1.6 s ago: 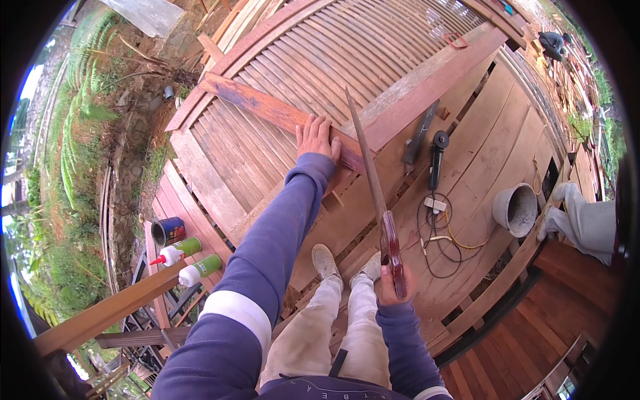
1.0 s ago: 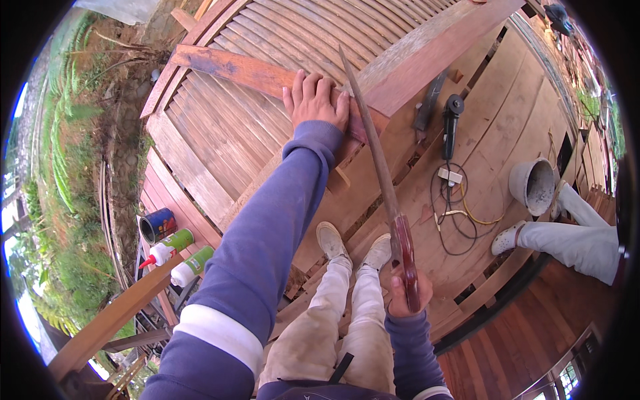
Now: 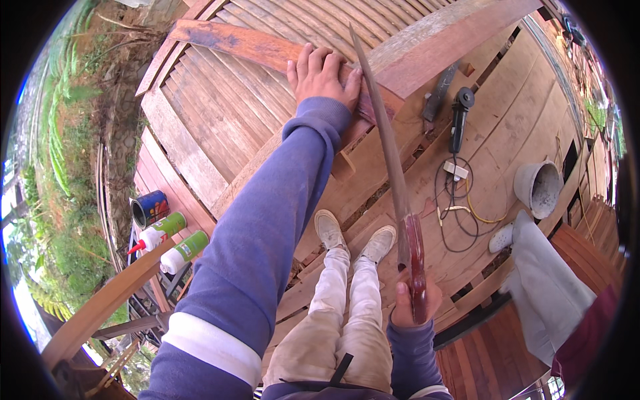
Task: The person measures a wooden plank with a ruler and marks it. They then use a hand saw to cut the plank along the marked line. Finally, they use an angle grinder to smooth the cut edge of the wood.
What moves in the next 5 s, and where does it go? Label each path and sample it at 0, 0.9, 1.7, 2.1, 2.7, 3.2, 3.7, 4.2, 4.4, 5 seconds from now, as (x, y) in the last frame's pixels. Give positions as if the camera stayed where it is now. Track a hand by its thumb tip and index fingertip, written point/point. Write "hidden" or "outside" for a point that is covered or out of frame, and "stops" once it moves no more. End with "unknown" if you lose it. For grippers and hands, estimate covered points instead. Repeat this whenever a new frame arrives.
hand saw with dark red handle: (397, 180) (392, 168) (392, 151) (393, 144) (395, 162) (390, 133) (390, 135) (396, 167) (389, 128) (396, 162)
right hand: (399, 282)/(404, 281) (395, 266)/(399, 265) (399, 253)/(402, 253) (399, 250)/(402, 250) (401, 255)/(405, 255) (398, 236)/(402, 235) (400, 234)/(403, 232) (400, 258)/(405, 257) (400, 232)/(403, 233) (402, 255)/(404, 255)

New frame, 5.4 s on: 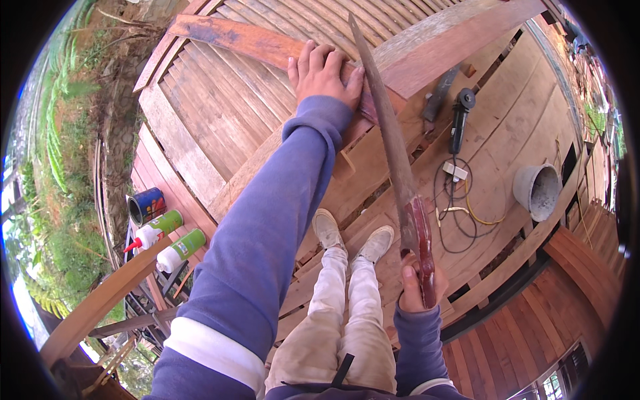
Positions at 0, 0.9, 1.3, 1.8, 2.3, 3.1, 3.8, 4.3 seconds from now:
hand saw with dark red handle: (399, 168) (394, 145) (389, 135) (397, 165) (395, 160) (397, 170) (396, 175) (394, 185)
right hand: (405, 261)/(407, 261) (401, 252)/(403, 252) (399, 247)/(401, 246) (400, 259)/(403, 260) (401, 257)/(403, 256) (400, 272)/(401, 271) (398, 280)/(400, 278) (390, 283)/(394, 280)

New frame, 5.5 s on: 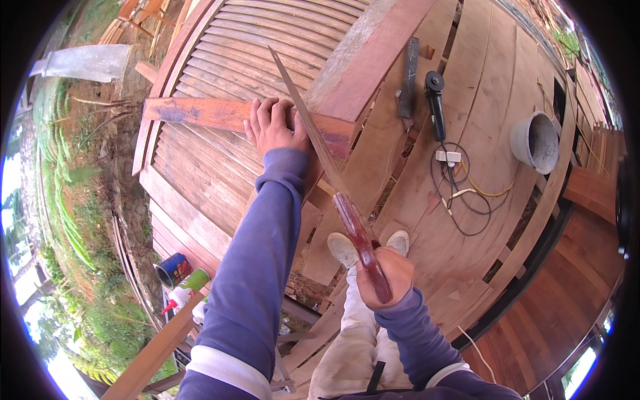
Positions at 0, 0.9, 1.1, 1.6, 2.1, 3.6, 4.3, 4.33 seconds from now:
hand saw with dark red handle: (330, 172) (358, 197) (350, 164) (365, 185) (370, 190) (368, 187) (369, 194) (370, 192)
right hand: (367, 273)/(372, 272) (388, 282)/(391, 282) (386, 262)/(389, 261) (396, 276)/(397, 275) (400, 281)/(402, 279) (398, 268)/(399, 265) (394, 272)/(398, 272) (395, 270)/(399, 271)

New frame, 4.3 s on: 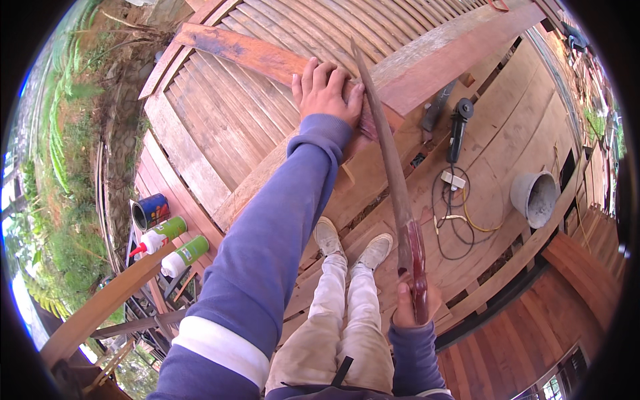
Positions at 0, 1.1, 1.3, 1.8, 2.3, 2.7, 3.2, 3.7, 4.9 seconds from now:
hand saw with dark red handle: (398, 187) (393, 160) (397, 168) (392, 165) (392, 189) (390, 175) (396, 205) (396, 193) (397, 210)
left hand: (357, 86)/(345, 75) (355, 84)/(344, 75) (354, 84)/(343, 73) (341, 62)/(332, 66) stops
right hand: (401, 269)/(404, 271) (394, 255)/(397, 253) (397, 256)/(400, 259) (397, 264)/(400, 262) (394, 279)/(396, 277) (393, 269)/(396, 266) (396, 293)/(399, 289) (398, 279)/(401, 272) (397, 289)/(398, 285)

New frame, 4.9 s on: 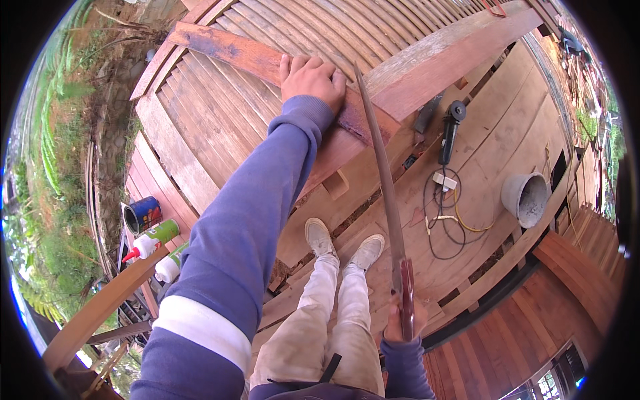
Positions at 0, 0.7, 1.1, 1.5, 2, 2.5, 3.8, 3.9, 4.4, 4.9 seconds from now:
hand saw with dark red handle: (393, 215) (384, 145) (385, 150) (385, 139) (383, 153) (388, 189) (384, 196) (388, 219) (376, 194) (472, 229)
right hand: (392, 293)/(394, 288) (388, 250)/(390, 248) (389, 252)/(390, 249) (388, 247)/(391, 244) (389, 252)/(389, 251) (386, 275)/(390, 278) (385, 280)/(388, 280) (386, 296)/(389, 297) (380, 275)/(384, 273) (432, 310)/(435, 308)

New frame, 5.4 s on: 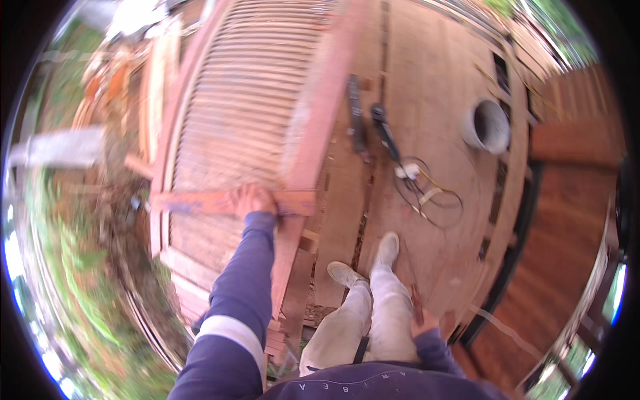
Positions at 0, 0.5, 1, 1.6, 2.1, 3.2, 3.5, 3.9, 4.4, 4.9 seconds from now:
hand saw with dark red handle: (415, 295) (390, 268) hidden hidden hidden hidden (357, 210) (400, 193) (455, 206) (451, 273)
left hand: (260, 192)/(257, 192) (246, 189)/(243, 191) (310, 214)/(309, 214) (309, 282)/(304, 278) (326, 313)/(325, 311) (451, 282)/(452, 281) (441, 298)/(442, 295) (412, 330)/(409, 330) (280, 312)/(283, 314) (266, 293)/(262, 295)
right hand: (411, 316)/(417, 313) (387, 302)/(391, 298) (421, 289)/(425, 280) (334, 271)/(326, 252) (319, 284)/(312, 267) (371, 167)/(360, 154) (367, 214)/(359, 200) (410, 199)/(406, 187) (450, 224)/(457, 211) (452, 285)/(452, 265)

